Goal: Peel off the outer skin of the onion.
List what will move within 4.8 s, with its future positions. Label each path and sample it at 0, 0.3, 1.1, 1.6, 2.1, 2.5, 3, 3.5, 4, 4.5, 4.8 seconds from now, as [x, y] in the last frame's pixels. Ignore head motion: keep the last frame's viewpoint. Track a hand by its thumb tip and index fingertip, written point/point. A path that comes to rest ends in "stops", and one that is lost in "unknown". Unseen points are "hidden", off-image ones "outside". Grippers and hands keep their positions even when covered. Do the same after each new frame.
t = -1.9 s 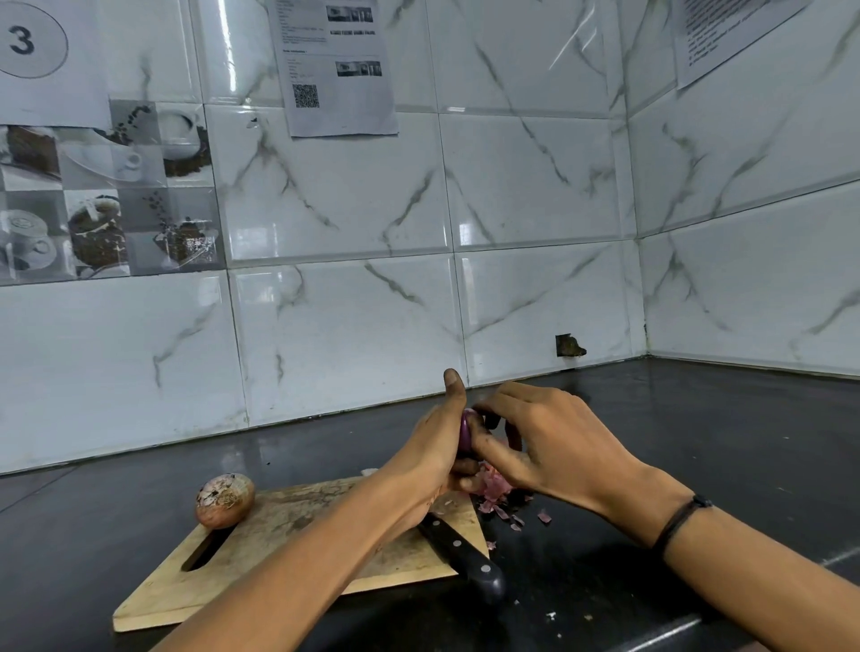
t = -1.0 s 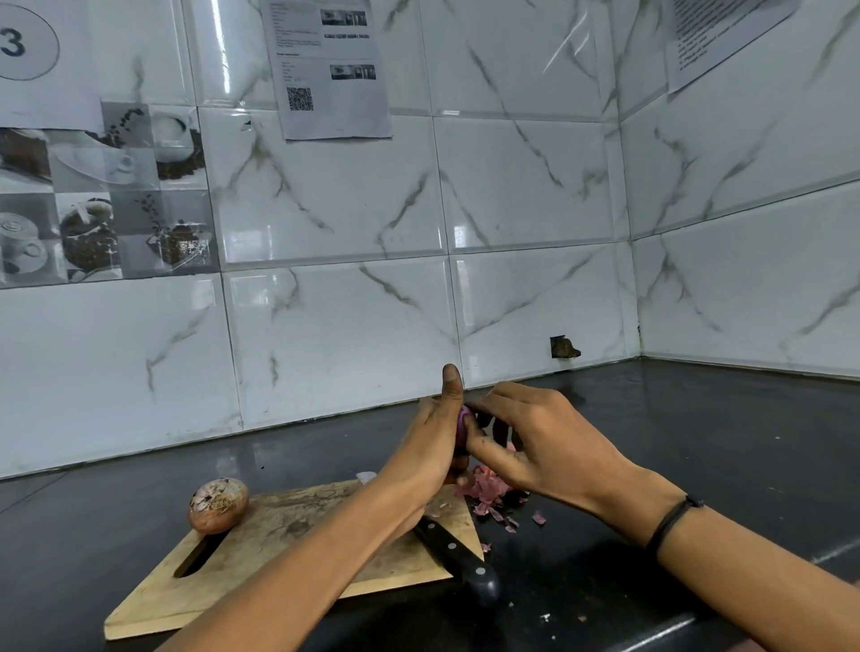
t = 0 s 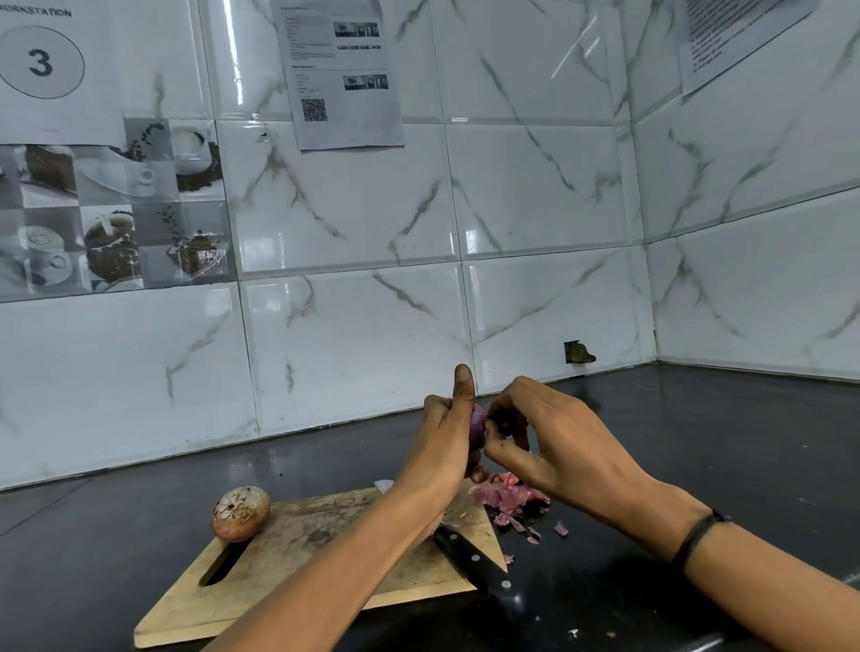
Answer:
small purple onion: [477, 426] [471, 422] [466, 430] [467, 431] [469, 432] [473, 430] [475, 433] [472, 434] [461, 436] stops
left hand: [467, 363]/[478, 421] [461, 361]/[481, 416] [443, 371]/[493, 438] [446, 367]/[493, 429] [454, 362]/[496, 417] [462, 363]/[496, 427] [462, 363]/[503, 431] [456, 364]/[492, 432] [443, 369]/[484, 432] [438, 365]/[457, 438] [440, 368]/[473, 432]
right hand: [484, 438]/[491, 429] [509, 419]/[520, 414] [498, 418]/[492, 414] [500, 416]/[494, 416] [463, 467]/[486, 420] [484, 449]/[491, 439] [470, 458]/[483, 412] [467, 460]/[493, 411] [478, 433]/[472, 421] [478, 476]/[470, 439] [473, 452]/[486, 448]

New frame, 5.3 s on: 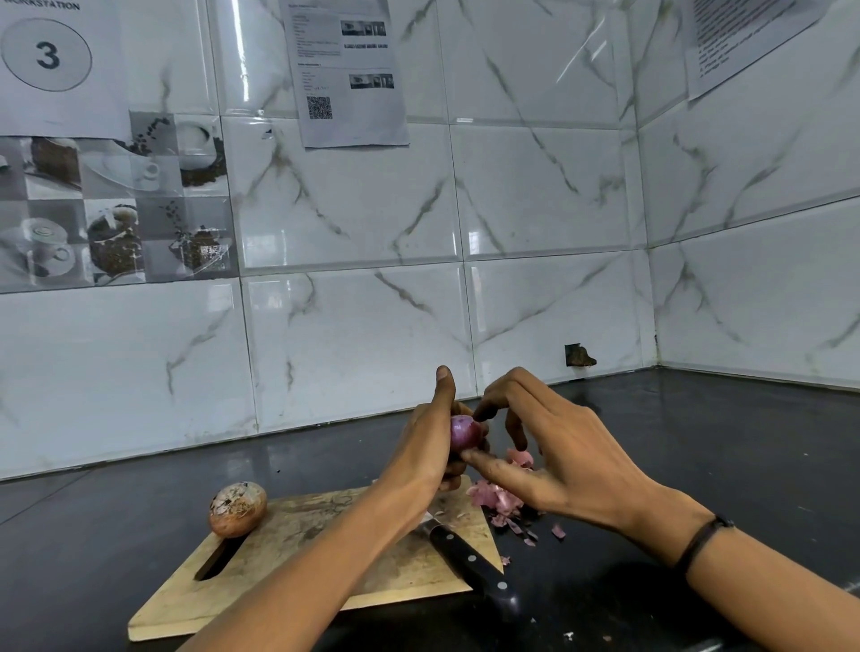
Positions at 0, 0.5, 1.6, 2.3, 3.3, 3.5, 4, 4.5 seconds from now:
small purple onion: [464, 433] [478, 442] [472, 431] [463, 432] [467, 432] [479, 435] [473, 435] [457, 432]
left hand: [447, 366]/[487, 425] [463, 374]/[493, 443] [461, 369]/[484, 445] [450, 367]/[477, 440] [448, 366]/[490, 435] [464, 367]/[506, 436] [461, 369]/[490, 441] [436, 374]/[475, 442]
right hand: [468, 456]/[474, 416] [474, 462]/[485, 440] [492, 448]/[492, 449] [478, 428]/[482, 425] [473, 441]/[479, 413] [468, 462]/[476, 419] [471, 457]/[494, 435] [469, 456]/[471, 443]

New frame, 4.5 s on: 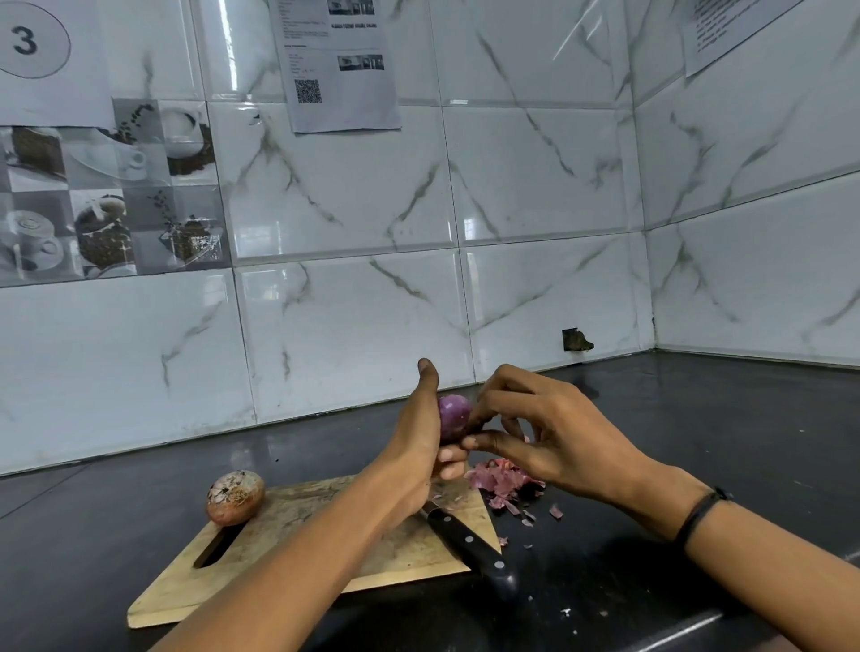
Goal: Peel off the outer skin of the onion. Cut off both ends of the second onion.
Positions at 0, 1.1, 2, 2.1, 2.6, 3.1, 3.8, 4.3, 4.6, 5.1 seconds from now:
small purple onion: [453, 415] [466, 419] [428, 425] [388, 433] [241, 515] [223, 527] stops
brown-skinned onion: [235, 497] [235, 497] [235, 497] [235, 497] [230, 494] [209, 469] [226, 442] [380, 481] [391, 491] [407, 473]
black-handled kitchen knife: [435, 516] [435, 516] [435, 516] [435, 516] hidden hidden [442, 519] [505, 502] [509, 478] [477, 489]
left hand: [432, 358]/[471, 425] [453, 364]/[487, 433] [318, 395]/[327, 423] [264, 414]/[268, 429] [246, 517]/[237, 454] [228, 471]/[214, 456] [245, 439]/[245, 400] [397, 493]/[383, 453] [415, 508]/[411, 464] [423, 498]/[412, 447]
right hand: [466, 439]/[468, 426] [494, 383]/[499, 409] [439, 464]/[425, 403] [399, 475]/[386, 410] [241, 560]/[247, 484] [217, 565]/[234, 513] [379, 500]/[400, 478] [506, 496]/[530, 503] [505, 481]/[519, 497] [473, 470]/[475, 509]

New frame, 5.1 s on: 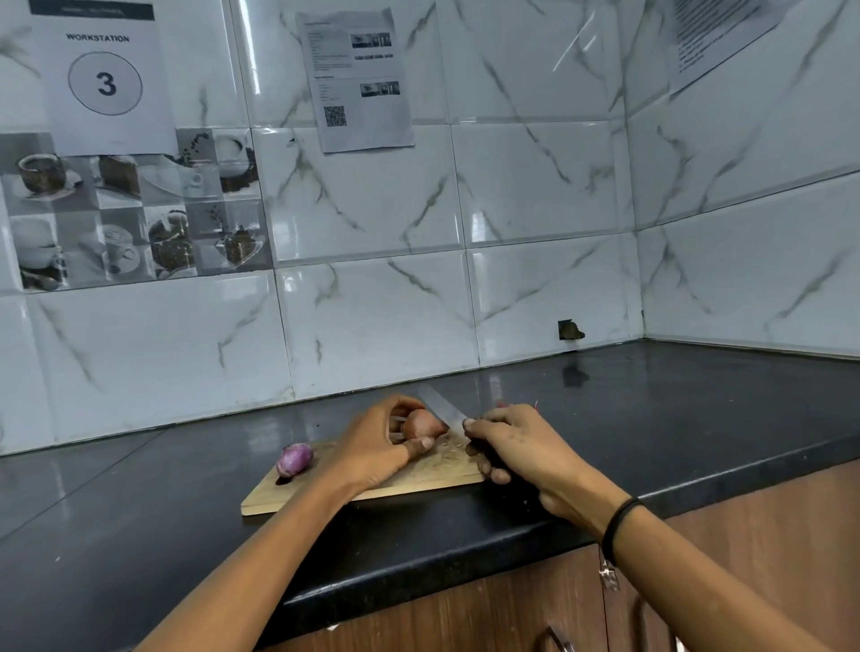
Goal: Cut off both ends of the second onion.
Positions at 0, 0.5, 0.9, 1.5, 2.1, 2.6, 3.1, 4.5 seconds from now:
left hand: [434, 443]/[425, 408] [445, 441]/[431, 403] [446, 439]/[436, 400] [443, 435]/[436, 398] [440, 443]/[442, 403] [439, 439]/[439, 405] [434, 432]/[436, 428] [440, 447]/[430, 409]
right hand: [469, 420]/[469, 445] [473, 413]/[471, 444] [474, 418]/[464, 425] [475, 416]/[477, 445] [471, 425]/[472, 445] [467, 429]/[481, 447] [466, 447]/[470, 445] [490, 442]/[481, 437]

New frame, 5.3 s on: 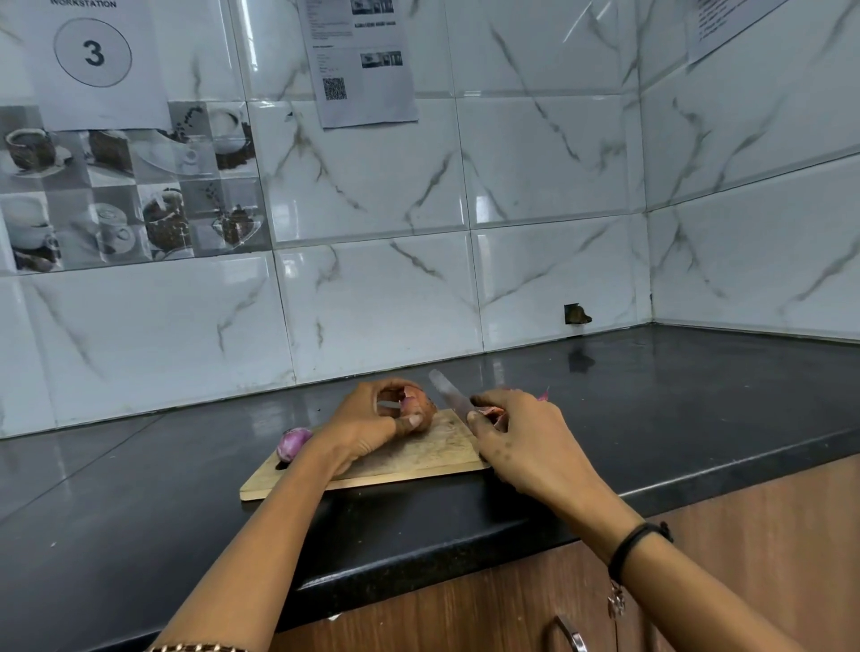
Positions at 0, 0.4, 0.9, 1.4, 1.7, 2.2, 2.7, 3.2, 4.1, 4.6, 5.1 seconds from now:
brown-skinned onion: [417, 407] [417, 407] [426, 404] [430, 405] [431, 407] [429, 406] [424, 405] [425, 405] [430, 407] [436, 408] [437, 405]
black-handled kitchen knife: [472, 414] [463, 417] [457, 412] [455, 410] [456, 416] [453, 419] [469, 418] [484, 416] [466, 388] stops
left hand: [423, 423]/[421, 390] [427, 421]/[424, 396] [429, 415]/[443, 413] [427, 416]/[452, 408] [423, 417]/[437, 423] [422, 416]/[427, 424] [425, 405]/[436, 398] [436, 408]/[425, 391] [445, 435]/[428, 392] [453, 432]/[444, 391] [450, 427]/[444, 386]
right hand: [467, 408]/[462, 395] [462, 409]/[454, 393] [462, 423]/[472, 430] [461, 424]/[473, 426] [460, 420]/[464, 405] [466, 425]/[462, 417] [455, 418]/[448, 407] [483, 410]/[492, 413] [433, 388]/[457, 404] [450, 379]/[469, 404] [456, 380]/[460, 397]

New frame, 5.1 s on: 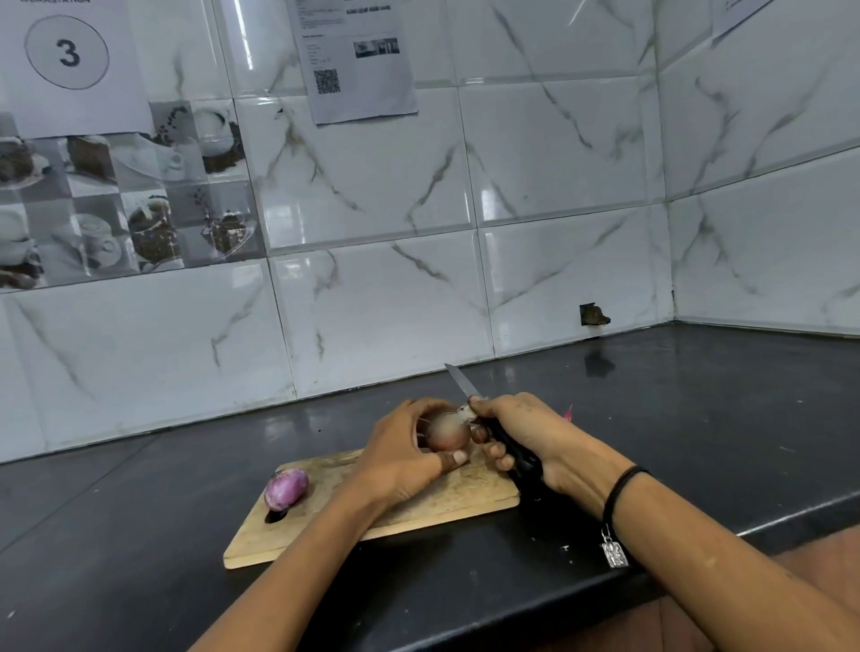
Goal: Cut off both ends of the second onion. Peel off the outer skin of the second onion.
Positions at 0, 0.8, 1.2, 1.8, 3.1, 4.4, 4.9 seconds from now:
brown-skinned onion: [447, 432] [427, 421] [421, 404] [425, 403] [457, 409] [483, 407] [482, 402]
black-handled kitchen knife: [482, 409] [504, 401] [476, 415] [454, 455] [464, 464] stops
left hand: [462, 456]/[454, 408] [452, 442]/[427, 404] [448, 417]/[419, 391] [451, 420]/[427, 391] [473, 433]/[469, 401] [515, 433]/[487, 391] [518, 427]/[485, 388]
right hand: [468, 403]/[473, 423] [496, 390]/[510, 406] [468, 409]/[475, 408] [454, 421]/[458, 426] [449, 408]/[450, 408] [503, 374]/[510, 377] [503, 374]/[509, 359]

